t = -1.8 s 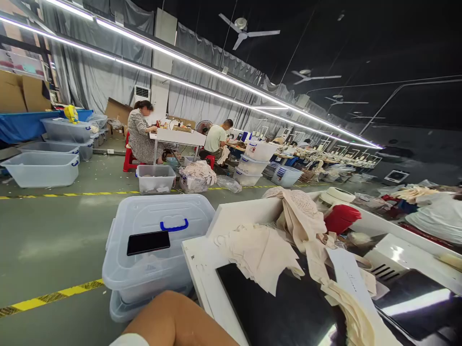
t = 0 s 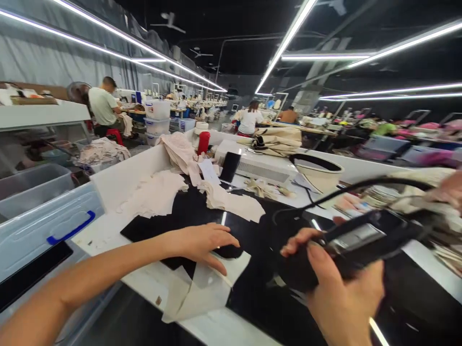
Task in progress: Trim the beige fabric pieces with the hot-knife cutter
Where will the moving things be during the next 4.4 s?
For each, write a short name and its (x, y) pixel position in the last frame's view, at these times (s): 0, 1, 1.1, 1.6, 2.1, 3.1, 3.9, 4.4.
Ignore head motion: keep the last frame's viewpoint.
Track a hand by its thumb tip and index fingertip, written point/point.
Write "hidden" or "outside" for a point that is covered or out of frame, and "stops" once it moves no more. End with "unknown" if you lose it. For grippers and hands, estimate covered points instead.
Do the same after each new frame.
black hot-knife cutter: hidden (308, 234) (307, 234) (305, 233) (308, 239) (300, 247) (314, 257) (319, 254)
beige fabric piece: (206, 286) (192, 295) (192, 295) (193, 295) (194, 294) (193, 292) (224, 272) (218, 269)
left hand: (227, 281)/(242, 251) (227, 293)/(240, 275) (227, 292)/(240, 275) (228, 292)/(235, 274) (228, 292)/(236, 275) (224, 294)/(239, 271) (213, 271)/(218, 277) (215, 248)/(223, 252)

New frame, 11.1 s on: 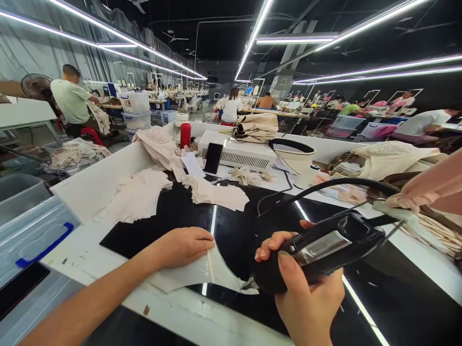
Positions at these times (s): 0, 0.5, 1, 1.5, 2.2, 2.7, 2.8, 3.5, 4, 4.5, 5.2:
black hot-knife cutter: (318, 253) (275, 205) (261, 202) (259, 203) (266, 210) (264, 217) (272, 216) (280, 222) (275, 217) (268, 214) (275, 221)
left hand: (208, 250)/(215, 246) (209, 250)/(215, 248) (209, 250)/(216, 248) (209, 249)/(216, 248) (207, 249)/(214, 250) (209, 250)/(215, 249) (210, 250)/(216, 248) (217, 264)/(218, 262) (211, 265)/(218, 263) stops
right hand: (278, 240)/(300, 223) (250, 200)/(267, 194) (238, 199)/(254, 196) (237, 199)/(251, 200) (241, 205)/(258, 204) (244, 205)/(257, 205) (248, 207)/(261, 205) (254, 214)/(264, 216) (247, 210)/(264, 211) (242, 211)/(258, 210) (246, 215)/(261, 215)

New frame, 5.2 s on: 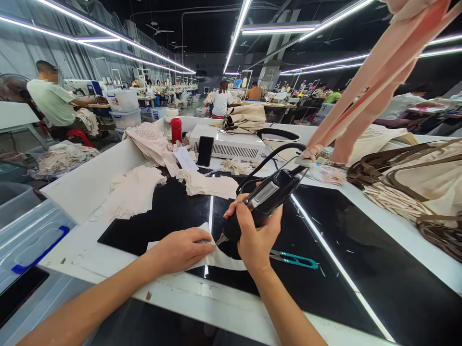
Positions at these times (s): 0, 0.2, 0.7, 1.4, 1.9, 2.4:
black hot-knife cutter: (261, 203) (266, 203) (297, 223) (282, 216) (278, 215) (269, 211)
beige fabric piece: (207, 256) (206, 255) (194, 246) stops
left hand: (207, 252)/(215, 250) (207, 252)/(214, 249) (218, 259)/(221, 259) (215, 263)/(221, 265) (213, 261)/(222, 262) (213, 263)/(222, 261)
right hand: (235, 200)/(249, 199) (241, 199)/(255, 198) (264, 216)/(282, 209) (251, 213)/(270, 206) (248, 212)/(267, 203) (242, 207)/(259, 201)

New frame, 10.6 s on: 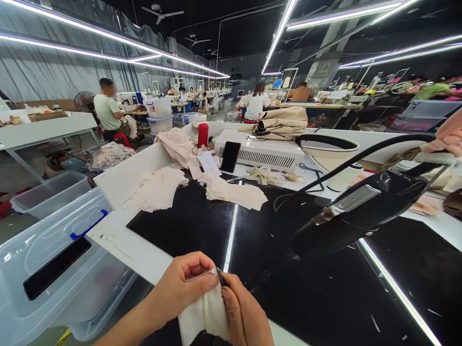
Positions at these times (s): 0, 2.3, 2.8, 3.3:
beige fabric piece: (204, 312) hidden hidden (206, 235)

